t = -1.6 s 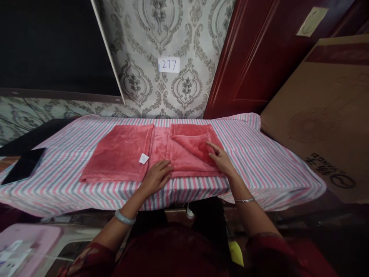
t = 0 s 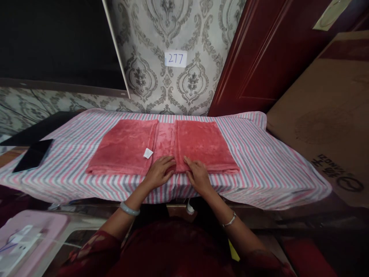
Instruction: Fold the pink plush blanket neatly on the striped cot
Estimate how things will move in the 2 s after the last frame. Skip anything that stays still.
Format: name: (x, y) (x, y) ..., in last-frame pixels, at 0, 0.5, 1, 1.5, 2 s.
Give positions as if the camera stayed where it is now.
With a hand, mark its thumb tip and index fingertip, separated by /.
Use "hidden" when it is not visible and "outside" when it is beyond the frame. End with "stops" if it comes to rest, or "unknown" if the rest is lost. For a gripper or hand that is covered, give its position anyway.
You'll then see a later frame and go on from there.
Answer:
right hand: (187, 171)/(182, 157) (185, 169)/(179, 167) (182, 170)/(177, 167) (211, 166)/(205, 156) (228, 170)/(227, 158)

